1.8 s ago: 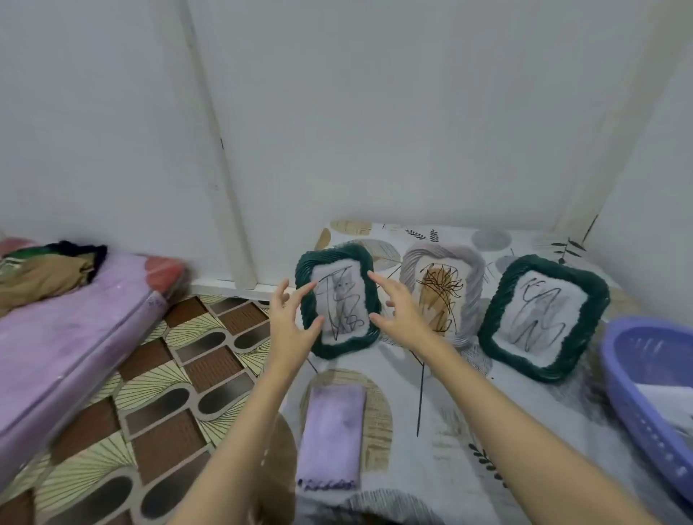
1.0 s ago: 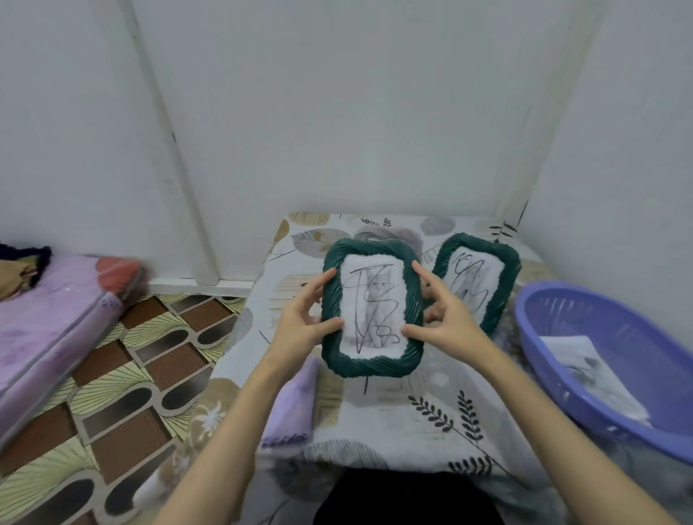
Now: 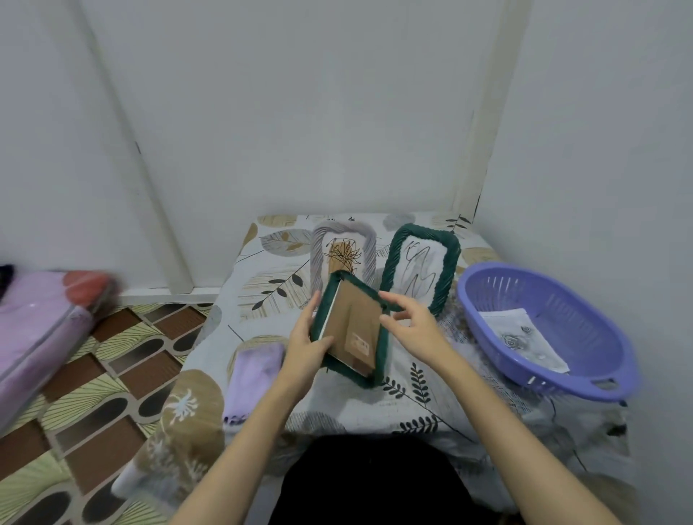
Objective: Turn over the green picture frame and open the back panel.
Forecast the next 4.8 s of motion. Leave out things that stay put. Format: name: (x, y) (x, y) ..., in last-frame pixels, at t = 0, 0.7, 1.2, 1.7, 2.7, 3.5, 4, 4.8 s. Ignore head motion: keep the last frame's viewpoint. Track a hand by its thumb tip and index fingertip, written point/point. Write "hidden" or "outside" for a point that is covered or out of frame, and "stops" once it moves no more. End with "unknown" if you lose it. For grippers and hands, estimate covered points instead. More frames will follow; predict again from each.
green picture frame: (351, 329) (370, 368) (370, 367) (369, 364) (368, 367) (365, 364) (360, 359) (363, 368)
brown cardboard back panel: (353, 327) (368, 368) (367, 368) (367, 368) (366, 361) (365, 360) (362, 357) (365, 346)
left hand: (332, 342)/(320, 288) (346, 369)/(331, 368) (355, 351)/(338, 341) (353, 347)/(342, 319) (355, 414)/(344, 392) (352, 409)/(345, 401) (336, 362)/(343, 360) (350, 359)/(332, 328)
right hand: (381, 314)/(378, 288) (371, 362)/(387, 331) (362, 351)/(384, 328) (358, 352)/(382, 322) (389, 410)/(392, 382) (386, 409)/(396, 400) (343, 387)/(385, 360) (363, 378)/(385, 353)

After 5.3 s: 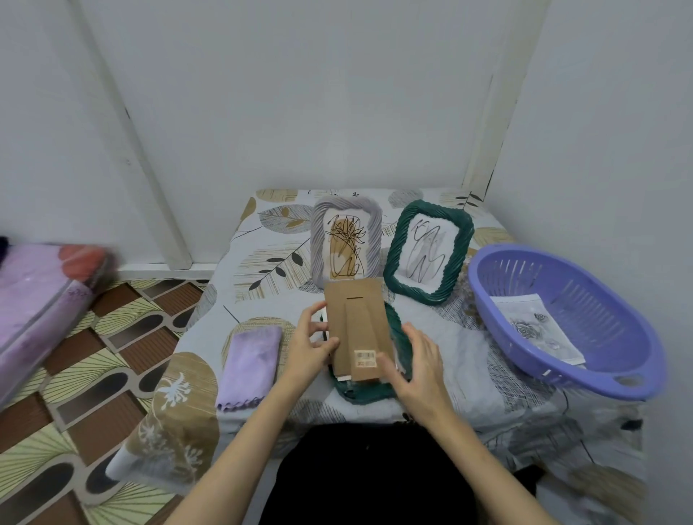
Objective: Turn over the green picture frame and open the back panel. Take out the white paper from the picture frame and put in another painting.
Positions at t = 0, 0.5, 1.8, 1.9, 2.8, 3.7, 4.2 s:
green picture frame: (370, 355) (391, 350) (374, 351) stops
brown cardboard back panel: (358, 328) (314, 334) (298, 341) stops
white paper with faint gray print: hidden (380, 338) (359, 339) (359, 340) (387, 314) (493, 351) (484, 351)
left hand: (334, 338)/(328, 303) (287, 346)/(286, 311) (349, 352)/(332, 326) (349, 354)/(332, 325) (376, 320)/(374, 283) (486, 349)/(464, 308) (505, 302)/(480, 273)
right hand: (379, 353)/(400, 324) (429, 341)/(416, 320) (368, 347)/(389, 333) (363, 351)/(388, 332) (430, 314)/(435, 287) (513, 328)/(504, 296) (538, 308)/(542, 293)

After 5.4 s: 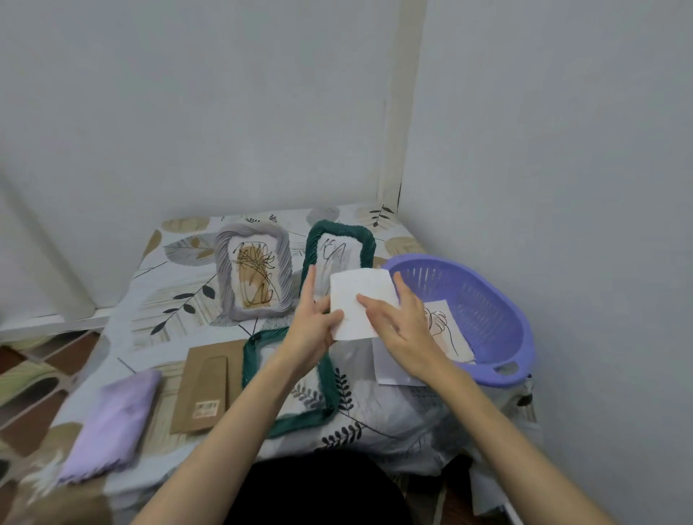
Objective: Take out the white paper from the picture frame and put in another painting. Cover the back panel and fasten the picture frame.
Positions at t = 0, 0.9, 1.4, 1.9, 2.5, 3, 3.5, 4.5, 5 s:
brown cardboard back panel: (210, 385) (210, 385) (210, 385) (210, 385) (210, 385) (212, 384) (207, 375) (283, 353) (285, 370)
paper with gray flower painting: (364, 303) (284, 367) (287, 371) (286, 375) (287, 376) (286, 376) (284, 377) (289, 407) hidden
left hand: (344, 313)/(320, 268) (261, 393)/(265, 355) (267, 404)/(268, 367) (273, 409)/(267, 368) (276, 414)/(271, 368) (235, 364)/(201, 352) (216, 389)/(178, 381) (269, 373)/(262, 337) (268, 400)/(266, 355)
right hand: (366, 306)/(354, 292) (307, 388)/(300, 363) (305, 394)/(302, 362) (309, 374)/(312, 384) (304, 383)/(307, 347) (293, 391)/(298, 351) (292, 391)/(297, 352) (292, 372)/(306, 323) (294, 391)/(307, 341)

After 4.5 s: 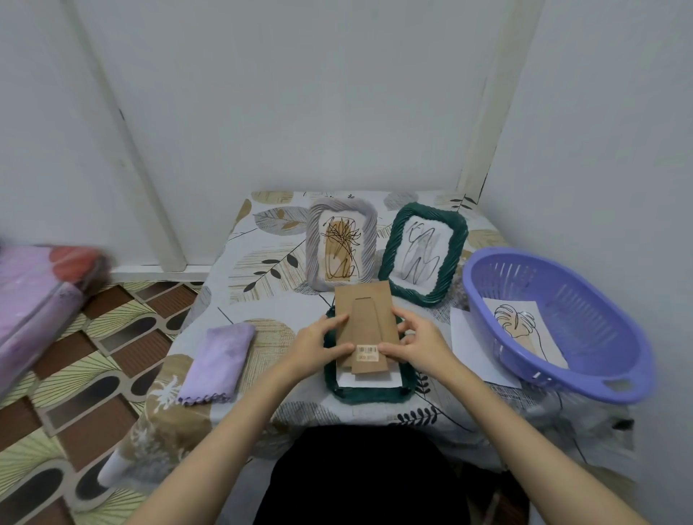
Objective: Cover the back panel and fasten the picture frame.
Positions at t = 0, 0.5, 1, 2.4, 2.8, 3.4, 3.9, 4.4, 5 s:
brown cardboard back panel: (366, 327) (366, 344) (368, 349) stops
left hand: (354, 343)/(348, 308) (351, 368)/(350, 326) (350, 376)/(351, 331) (353, 337)/(351, 330) (368, 357)/(359, 322) (363, 342)/(358, 323) (351, 329)/(339, 300) (352, 329)/(342, 309) (351, 327)/(341, 300)
right hand: (377, 346)/(391, 302) (375, 365)/(389, 319) (390, 366)/(390, 327) (393, 315)/(394, 303) (380, 321)/(382, 301) (383, 321)/(388, 302) stops

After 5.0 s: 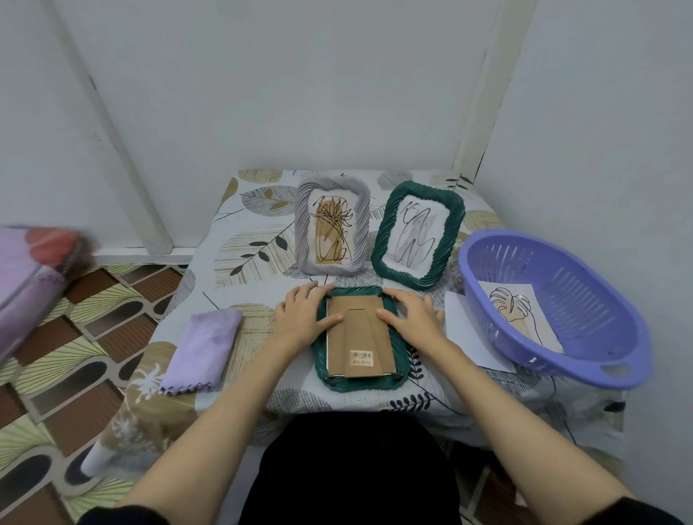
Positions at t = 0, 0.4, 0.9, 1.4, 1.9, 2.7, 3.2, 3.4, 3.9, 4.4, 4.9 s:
green picture frame: (360, 339) (361, 338) (361, 340) (359, 341) (344, 340) stops
brown cardboard back panel: (358, 337) (359, 337) (360, 338) (358, 339) (345, 338) (344, 338) (343, 338) (342, 336) stops
left hand: (342, 312)/(332, 283) (369, 366)/(359, 318) (369, 367)/(358, 318) (369, 367)/(357, 320) (320, 364)/(325, 341) (320, 378)/(321, 343) (323, 369)/(320, 349) (325, 394)/(323, 344) stops
right hand: (377, 307)/(383, 288) (390, 374)/(383, 346) (393, 376)/(389, 362) (388, 359)/(385, 352) (351, 373)/(350, 348) (350, 375)/(350, 350) (349, 374)/(350, 350) (326, 368)/(332, 342) (316, 372)/(340, 334) (316, 366)/(341, 336) (315, 359)/(340, 337)

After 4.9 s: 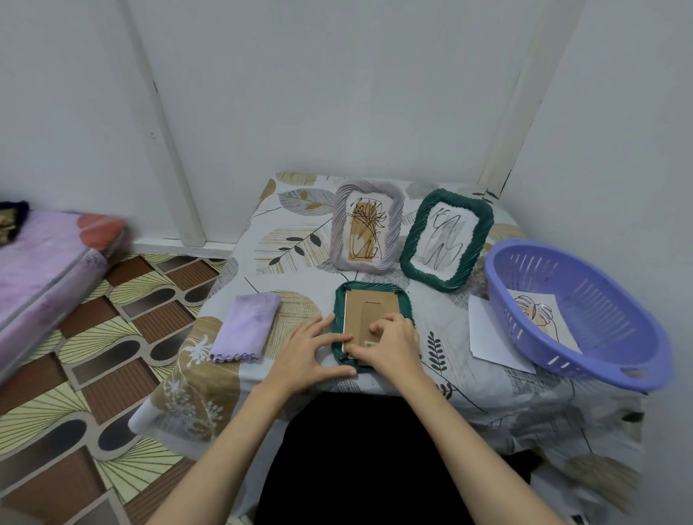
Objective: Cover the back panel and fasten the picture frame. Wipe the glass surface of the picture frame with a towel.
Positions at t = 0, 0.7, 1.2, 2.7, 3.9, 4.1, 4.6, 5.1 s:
green picture frame: (374, 327) (390, 294) (391, 321) (383, 329) (378, 326) stops
brown cardboard back panel: (370, 323) (391, 292) hidden hidden hidden hidden hidden hidden
paper with gray flower painting: hidden hidden (389, 318) (363, 326) (377, 325) stops
lavender towel: (245, 327) (245, 327) (245, 327) (383, 315) (390, 325) (387, 317) (379, 332) (385, 316)
left hand: (356, 370)/(353, 332) (314, 269)/(354, 277) (375, 329)/(350, 295) (355, 307)/(356, 301) (361, 367)/(348, 303) stops
right hand: (347, 343)/(370, 327) (364, 321)/(369, 271) (419, 323)/(424, 303) (379, 308)/(399, 282) (390, 334)/(382, 319) (377, 306)/(380, 282) (377, 335)/(373, 327) (385, 310)/(378, 300)

